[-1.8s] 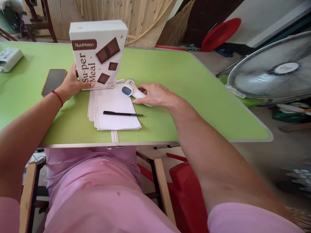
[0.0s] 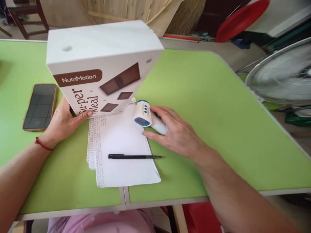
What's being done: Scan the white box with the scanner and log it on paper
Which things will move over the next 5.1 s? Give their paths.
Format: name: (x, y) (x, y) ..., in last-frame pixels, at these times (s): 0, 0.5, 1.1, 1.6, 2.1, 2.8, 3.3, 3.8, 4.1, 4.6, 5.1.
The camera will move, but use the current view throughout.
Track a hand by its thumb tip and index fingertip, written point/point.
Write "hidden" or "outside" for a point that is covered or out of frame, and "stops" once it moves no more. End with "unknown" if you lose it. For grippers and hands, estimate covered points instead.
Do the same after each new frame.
white NutriMotion Super Meal box: (102, 74) (99, 75) (74, 57) (103, 66) (126, 107) (121, 105) (121, 106) (121, 107) (103, 75) (108, 85) (120, 76)
white and blue handheld scanner: (148, 118) (146, 116) (129, 125) (131, 136) (179, 196) (141, 173) (144, 172) (140, 176) (169, 133) (145, 130) (151, 129)
black pen: (135, 157) (135, 157) (135, 157) (135, 157) (135, 157) (135, 157) (135, 157) (135, 157) (135, 157) (135, 157) (244, 194)
left hand: (95, 112)/(87, 107) (93, 108)/(81, 96) (85, 100)/(69, 89) (94, 110)/(86, 98) (109, 135)/(96, 114) (110, 142)/(99, 111) unknown
right hand: (142, 131)/(147, 109) (144, 127)/(147, 112) (134, 132)/(132, 120) (133, 141)/(133, 130) (174, 217)/(142, 173) (128, 184)/(120, 172) (131, 185)/(120, 166) (127, 192)/(119, 165) (155, 153)/(155, 130) (153, 141)/(145, 133) (153, 151)/(164, 155)

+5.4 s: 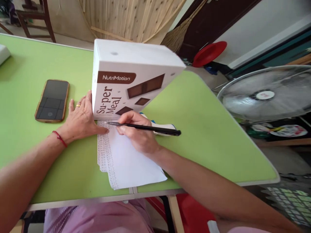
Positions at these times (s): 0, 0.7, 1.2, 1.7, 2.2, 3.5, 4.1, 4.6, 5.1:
black pen: (145, 127) (151, 134) (147, 136) (148, 135) (148, 134) (150, 134) (149, 132) (152, 132) (140, 154)
right hand: (118, 128)/(120, 126) (118, 130)/(119, 133) (117, 131)/(119, 135) (118, 131)/(120, 134) (119, 131)/(120, 135) (122, 130)/(123, 134) (120, 129)/(122, 133) (122, 129)/(123, 132) (157, 147)/(153, 155)

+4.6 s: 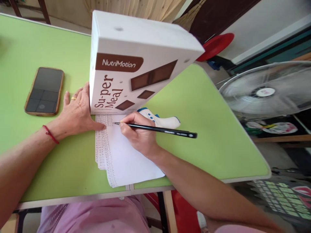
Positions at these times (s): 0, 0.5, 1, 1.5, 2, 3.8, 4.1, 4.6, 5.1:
white NutriMotion Super Meal box: (135, 65) (130, 70) (123, 77) (134, 79) (137, 82) (138, 90) (128, 55) (128, 65) (128, 65)
white and blue handheld scanner: (157, 120) (157, 120) (148, 120) (160, 142) (153, 140) (154, 120) (158, 118) stops
black pen: (155, 129) (141, 153) (122, 152) (122, 152) (122, 152) (122, 152) (122, 152) (248, 134) (160, 126)
right hand: (121, 124)/(122, 127) (156, 143)/(152, 151) (161, 129)/(149, 112) (139, 155)/(134, 149) (131, 147)/(121, 139) (150, 124)/(141, 111) (153, 132)/(147, 127) (170, 131)/(182, 134) (124, 125)/(126, 124)

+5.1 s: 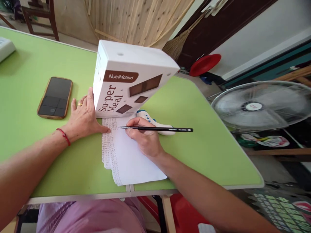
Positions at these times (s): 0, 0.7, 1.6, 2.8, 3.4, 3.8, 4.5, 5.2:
black pen: (156, 129) (149, 136) (149, 136) (150, 136) (157, 134) (155, 134) (154, 135) (170, 153)
right hand: (125, 128)/(126, 128) (119, 131)/(122, 135) (121, 131)/(123, 135) (121, 131)/(124, 135) (125, 129)/(126, 133) (124, 131)/(127, 134) (123, 130)/(126, 134) (135, 130)/(131, 131)

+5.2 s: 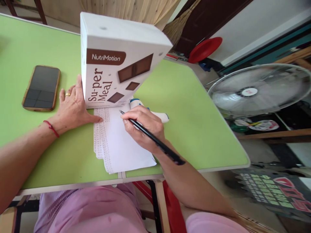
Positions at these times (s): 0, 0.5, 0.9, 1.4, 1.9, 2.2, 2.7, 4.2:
white NutriMotion Super Meal box: (118, 62) (116, 59) (119, 60) (105, 66) (111, 67) (111, 65) (111, 66) (111, 62)
white and blue handheld scanner: (146, 110) (146, 110) (141, 111) (152, 110) (128, 118) (125, 118) (125, 119) (138, 109)
black pen: (152, 137) (153, 143) (157, 164) stops
left hand: (102, 122)/(86, 85) (104, 110)/(87, 76) (103, 98)/(91, 83) (97, 89)/(84, 82) (103, 95)/(88, 83) (107, 97)/(96, 84) (106, 99)/(95, 85) (97, 98)/(78, 73)
right hand: (125, 119)/(121, 121) (139, 131)/(135, 137) (151, 120)/(144, 109) (135, 132)/(127, 112) (115, 132)/(114, 128) (114, 130)/(112, 128) (115, 128)/(115, 130) (146, 117)/(136, 105)

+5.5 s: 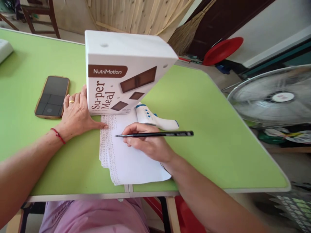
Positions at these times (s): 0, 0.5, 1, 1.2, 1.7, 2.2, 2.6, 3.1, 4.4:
black pen: (155, 134) (158, 136) (148, 138) (148, 139) (148, 138) (148, 138) (149, 137) stops
right hand: (124, 139)/(124, 136) (124, 134)/(126, 134) (123, 133)/(121, 134) (122, 133)/(120, 135) (123, 133)/(121, 134) (123, 132)/(121, 134) stops

